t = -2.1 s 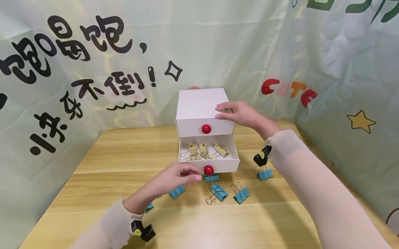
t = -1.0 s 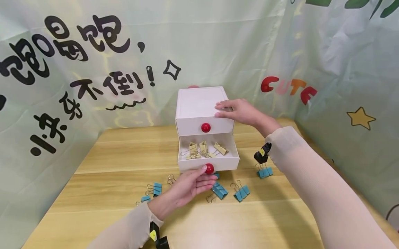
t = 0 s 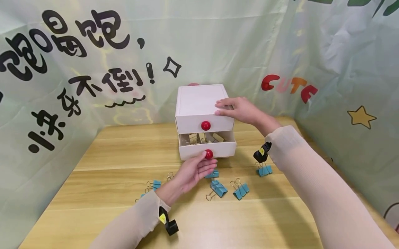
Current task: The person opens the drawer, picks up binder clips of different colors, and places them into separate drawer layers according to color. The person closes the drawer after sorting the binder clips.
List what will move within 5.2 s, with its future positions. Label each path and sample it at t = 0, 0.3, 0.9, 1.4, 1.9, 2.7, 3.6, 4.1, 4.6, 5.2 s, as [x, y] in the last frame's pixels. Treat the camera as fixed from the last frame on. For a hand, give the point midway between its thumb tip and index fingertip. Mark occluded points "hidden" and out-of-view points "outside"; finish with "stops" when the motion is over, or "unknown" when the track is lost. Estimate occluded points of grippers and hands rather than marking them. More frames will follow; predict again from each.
small blue binder clip: [212, 175] [212, 175] [212, 175] [212, 175] [212, 175] [212, 175] [214, 180] [213, 181] [214, 184] [213, 185]
large blue binder clip: [218, 189] [218, 189] [218, 189] [218, 189] [218, 189] [218, 189] [221, 194] [220, 194] [221, 198] [221, 199]
left hand: [211, 155] [210, 151] [210, 144] [203, 148] [204, 156] [210, 156] [210, 172] [210, 172] [212, 178] [215, 189]

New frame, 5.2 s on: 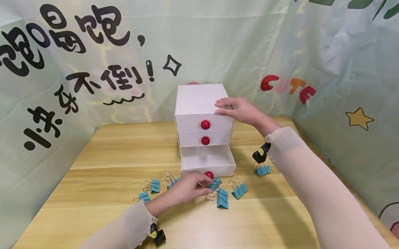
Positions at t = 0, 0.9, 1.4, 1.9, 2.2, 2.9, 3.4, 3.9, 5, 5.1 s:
small blue binder clip: [215, 184] [222, 191] [223, 193] [221, 186] [217, 176] [208, 162] [201, 159] hidden [191, 166] [191, 166]
large blue binder clip: [222, 199] [227, 207] [227, 212] stops
left hand: [216, 189] [231, 191] [230, 194] [229, 186] [225, 177] [215, 163] [207, 160] [202, 161] [183, 185] [182, 189]

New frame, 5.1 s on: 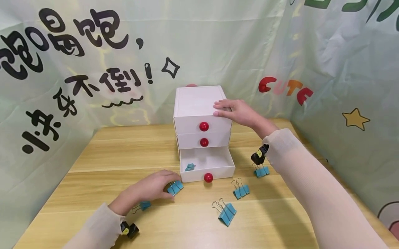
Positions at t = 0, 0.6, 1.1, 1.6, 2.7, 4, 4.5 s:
blue binder clip: [175, 187] [177, 190] [180, 183] [188, 168] [198, 158] [202, 163] [202, 163]
left hand: [181, 191] [182, 192] [186, 184] [194, 170] [203, 158] [189, 166] [172, 175]

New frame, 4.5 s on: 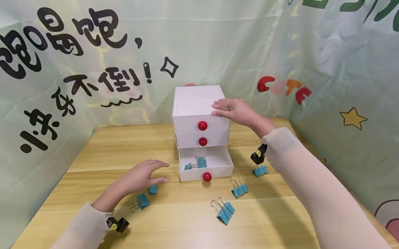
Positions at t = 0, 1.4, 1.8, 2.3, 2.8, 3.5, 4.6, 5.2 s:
small blue binder clip: [153, 190] [156, 185] [163, 177] [176, 167] [190, 161] [202, 159] [217, 165] [217, 165]
left hand: [171, 174] [161, 187] [168, 178] [181, 168] [195, 162] [209, 161] [190, 166] [165, 176]

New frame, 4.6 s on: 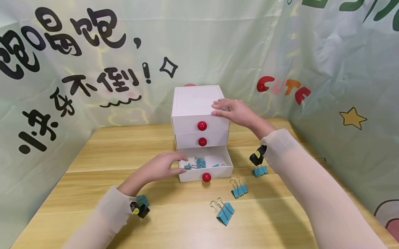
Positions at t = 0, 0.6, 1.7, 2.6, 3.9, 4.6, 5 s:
small blue binder clip: [142, 201] [142, 201] [142, 199] [159, 179] [196, 162] [206, 162] [212, 165]
left hand: [190, 167] [164, 177] [148, 204] [164, 182] [200, 164] [212, 164] [215, 164]

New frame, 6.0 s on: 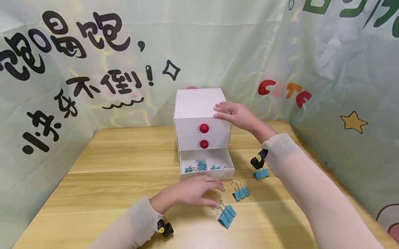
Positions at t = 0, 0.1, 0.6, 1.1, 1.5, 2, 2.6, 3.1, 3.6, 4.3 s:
large blue binder clip: [226, 216] [226, 216] [227, 216] [229, 215] [226, 210] [222, 193] [213, 173] [203, 161] [203, 158] [204, 162]
left hand: [226, 199] [227, 204] [229, 217] [232, 215] [230, 211] [226, 194] [215, 174] [206, 163] [206, 159] [212, 159]

